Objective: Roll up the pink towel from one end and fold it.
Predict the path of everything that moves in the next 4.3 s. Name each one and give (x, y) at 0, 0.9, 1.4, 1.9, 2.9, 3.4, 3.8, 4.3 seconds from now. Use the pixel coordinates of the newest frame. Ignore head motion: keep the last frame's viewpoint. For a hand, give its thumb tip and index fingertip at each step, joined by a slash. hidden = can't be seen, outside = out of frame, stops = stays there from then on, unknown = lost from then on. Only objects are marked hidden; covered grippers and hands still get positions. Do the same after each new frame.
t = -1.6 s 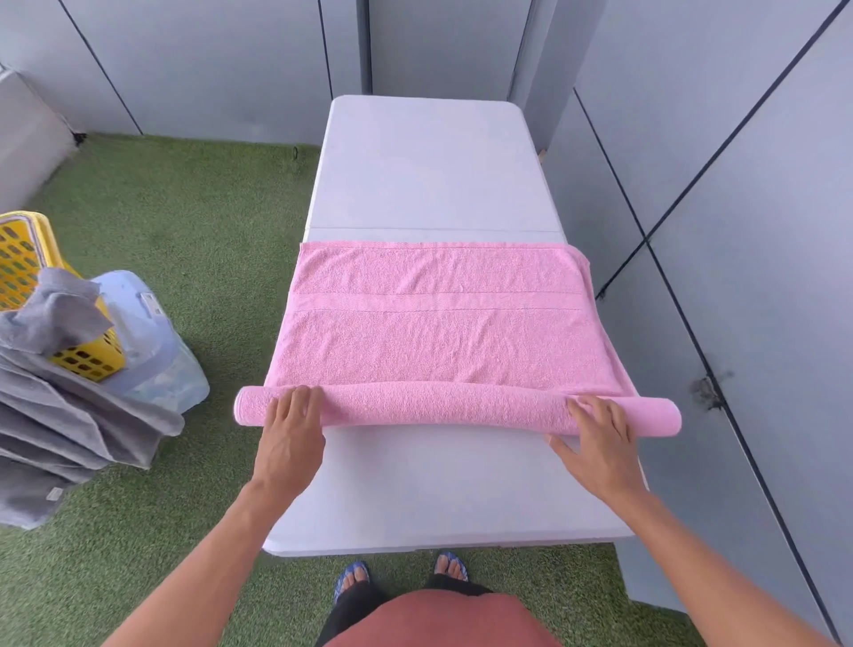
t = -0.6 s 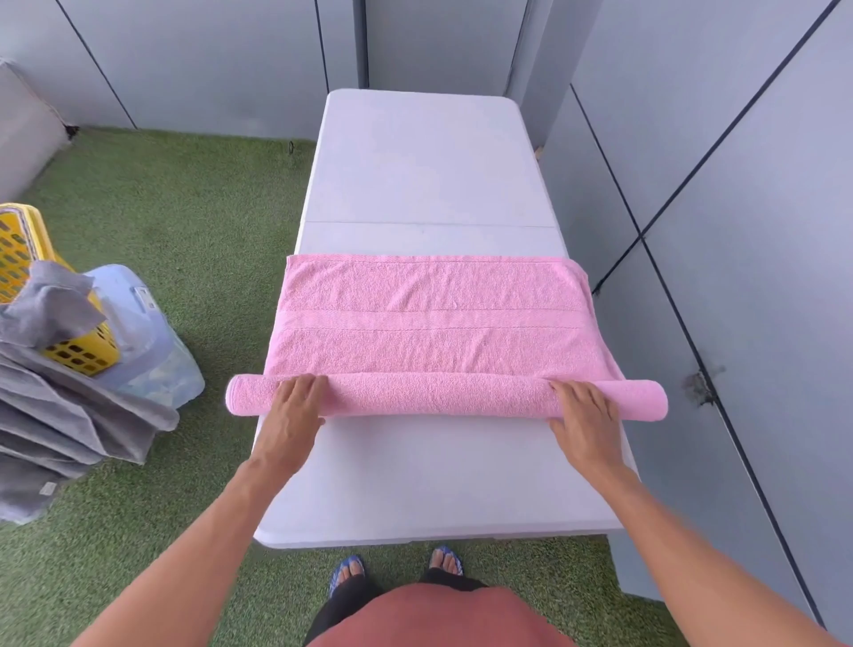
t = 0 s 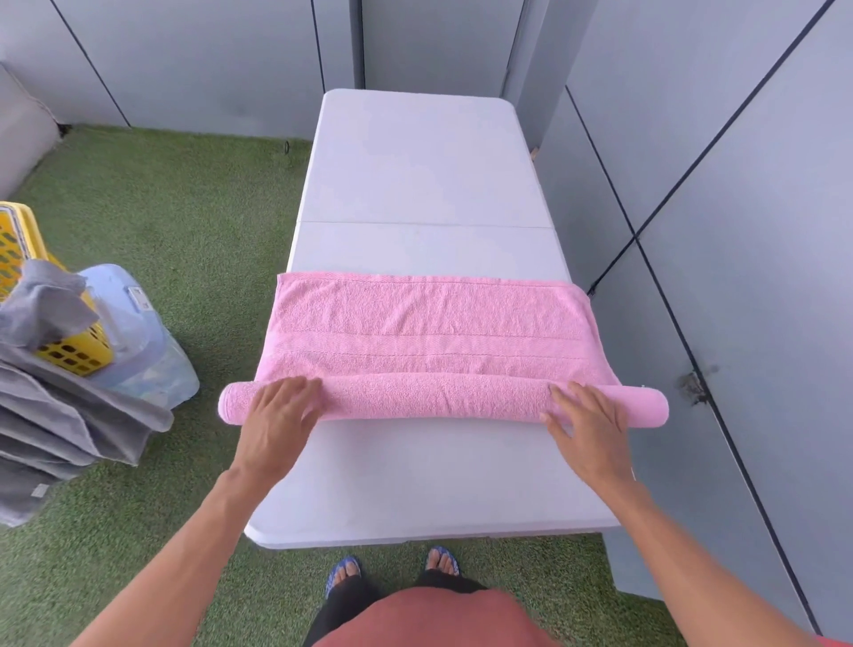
pink towel: (440, 358) (440, 367) (441, 386) (444, 384) (443, 418) (439, 380) (427, 371) (432, 381)
left hand: (313, 422)/(314, 387) (321, 431)/(318, 383) (310, 410)/(322, 381) (318, 429)/(321, 396) (320, 423)/(323, 391) (323, 394)/(307, 386) (432, 409)/(407, 420) (449, 419)/(418, 430)
right hand: (547, 418)/(554, 391) (548, 422)/(558, 386) (556, 417)/(559, 389) (551, 429)/(555, 393) (559, 420)/(563, 395) (555, 394)/(571, 383) (457, 391)/(461, 370) (469, 391)/(483, 378)

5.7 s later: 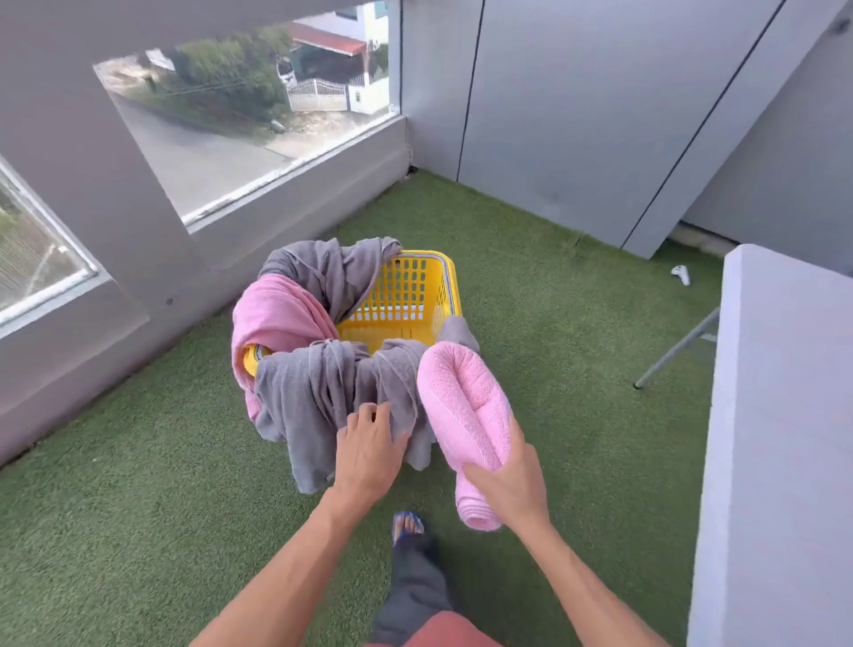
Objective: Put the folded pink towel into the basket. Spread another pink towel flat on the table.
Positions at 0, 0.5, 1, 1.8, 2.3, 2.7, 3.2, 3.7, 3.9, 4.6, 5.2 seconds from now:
pink towel: (467, 420) (383, 311) (382, 336) (396, 335) (396, 335) (396, 335) (396, 335) hidden hidden hidden hidden
pink towel: (277, 324) (277, 324) (280, 325) (280, 316) (221, 281) (176, 260) (481, 229) (804, 265) (826, 268) (774, 179) (806, 122)
left hand: (400, 422)/(384, 404) (318, 315)/(311, 314) (295, 301)/(293, 289) (281, 272)/(280, 282) (170, 210)/(173, 206) (169, 52)/(181, 41) outside outside outside outside outside
right hand: (456, 457)/(499, 406) (388, 323)/(406, 292) (399, 350)/(398, 331) (306, 288)/(305, 292) (218, 206)/(219, 216) (255, 84)/(256, 107) outside outside outside outside outside

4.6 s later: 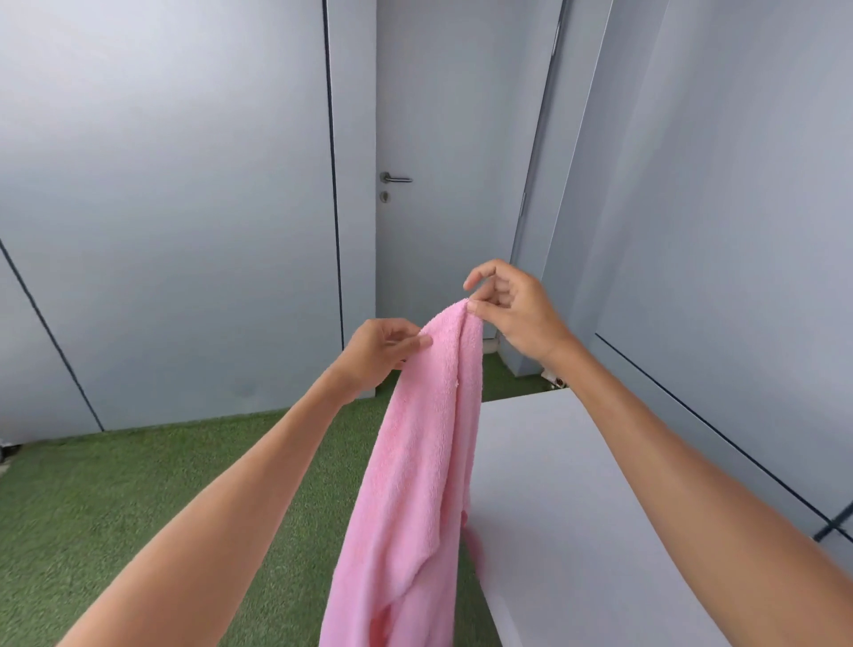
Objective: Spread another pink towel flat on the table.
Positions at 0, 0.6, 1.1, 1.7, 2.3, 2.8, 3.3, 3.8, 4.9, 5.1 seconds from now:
pink towel: (411, 500) (401, 356) (384, 331) (382, 352) (363, 348) (367, 352) (368, 351) (365, 355) (351, 368) (360, 363)
left hand: (428, 331)/(423, 342) (406, 269)/(417, 279) (393, 251)/(394, 255) (374, 291)/(375, 298) (373, 281)/(382, 294) (377, 271)/(371, 279) (363, 300)/(356, 309) (353, 287)/(342, 302) (368, 301)/(360, 314) (350, 312)/(339, 332)
right hand: (467, 306)/(464, 290) (416, 260)/(413, 261) (402, 271)/(400, 274) (425, 272)/(417, 272) (390, 274)/(394, 277) (404, 290)/(398, 284) (399, 265)/(396, 269) (407, 276)/(416, 288) (383, 295)/(386, 297) (415, 277)/(418, 279)

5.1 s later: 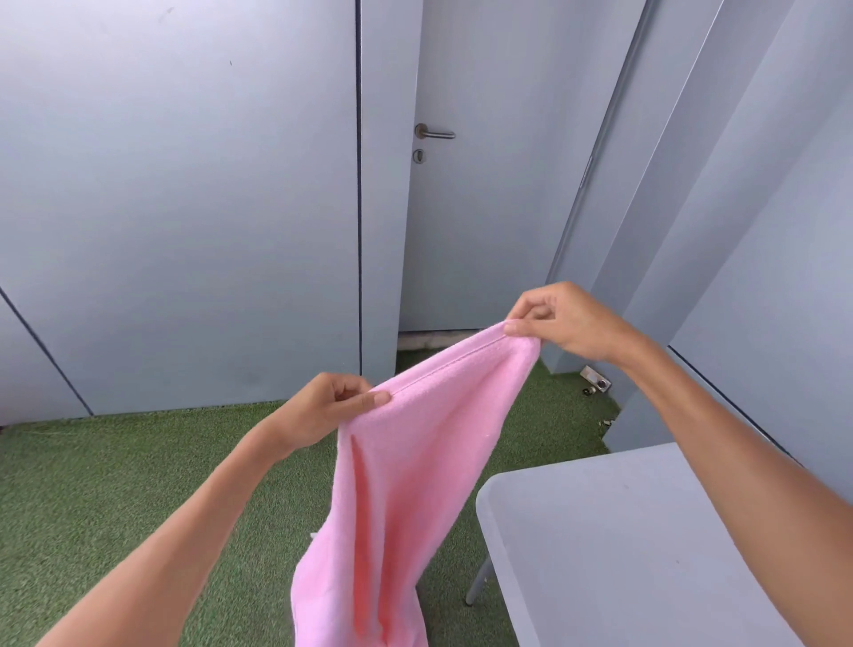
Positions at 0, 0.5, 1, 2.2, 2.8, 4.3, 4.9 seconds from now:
pink towel: (407, 487) (404, 496) (401, 519) (444, 519) (543, 432) outside outside
left hand: (392, 392)/(370, 414) (393, 415)/(367, 428) (421, 417)/(405, 423) (429, 435)/(423, 448) (481, 415)/(480, 423) outside unknown
right hand: (504, 331)/(507, 332) (488, 371)/(491, 372) (453, 393)/(460, 392) (562, 421)/(559, 410) (705, 378)/(699, 375) outside outside

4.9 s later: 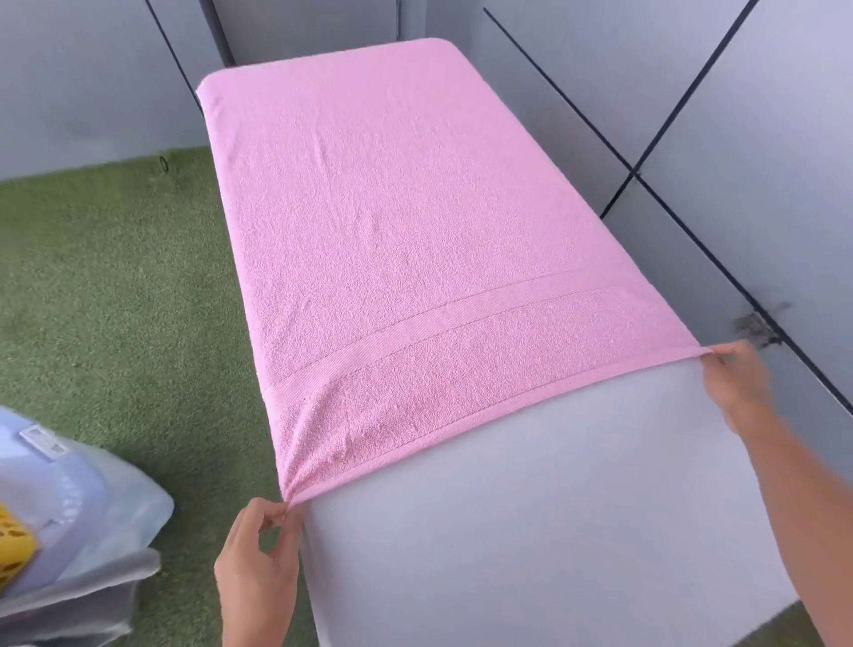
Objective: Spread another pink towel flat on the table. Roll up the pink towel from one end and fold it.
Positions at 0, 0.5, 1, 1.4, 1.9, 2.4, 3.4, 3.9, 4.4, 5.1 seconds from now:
pink towel: (420, 233) (471, 335) (505, 328) (520, 323) (507, 329) (512, 327) (501, 320) stops
left hand: (300, 521)/(294, 535) outside outside outside outside outside outside outside outside outside
right hand: (706, 360)/(702, 359) (793, 483)/(790, 480) (780, 523)/(762, 501) (806, 539)/(783, 525) (831, 543)/(812, 525) (821, 525)/(835, 524) (835, 526)/(822, 529) (831, 529)/(829, 533) (839, 519)/(813, 515) (834, 538)/(811, 515)

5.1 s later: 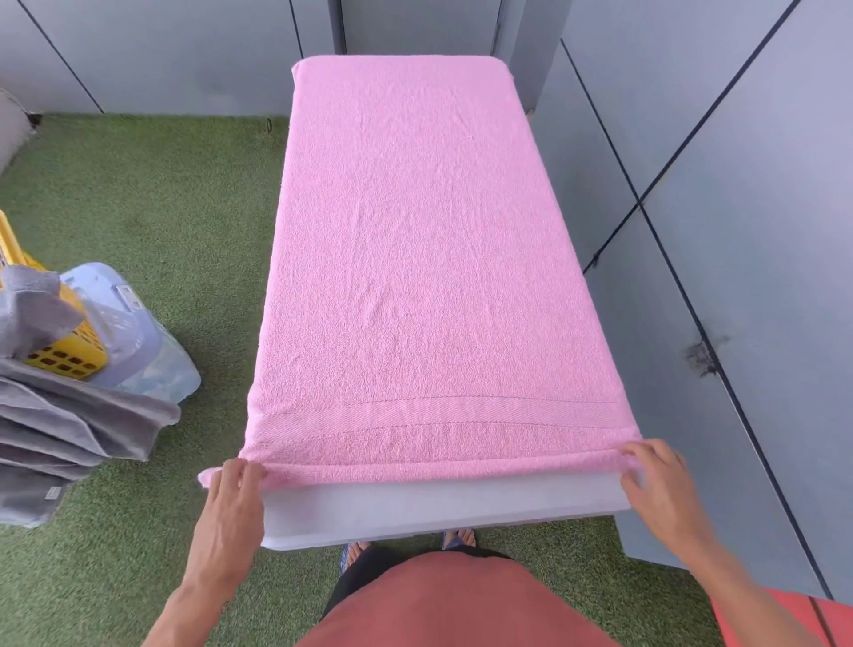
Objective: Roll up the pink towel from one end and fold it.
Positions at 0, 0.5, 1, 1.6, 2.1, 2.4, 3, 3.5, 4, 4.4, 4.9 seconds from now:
left hand: (240, 508)/(260, 488) (233, 507)/(253, 469) (241, 460)/(243, 451) (246, 478)/(262, 461) (239, 472)/(257, 456) (263, 487)/(266, 454) (245, 479)/(264, 448) (251, 448)/(260, 440) (251, 463)/(268, 440) (253, 436)/(265, 434) (256, 454)/(273, 433)
right hand: (632, 481)/(621, 461) (645, 466)/(627, 453) (632, 443)/(630, 439) (643, 446)/(620, 435) (631, 437)/(631, 437) (634, 437)/(633, 434) (621, 432)/(597, 415) (617, 423)/(611, 416) (623, 422)/(608, 404) (626, 424)/(618, 416) (622, 427)/(605, 407)

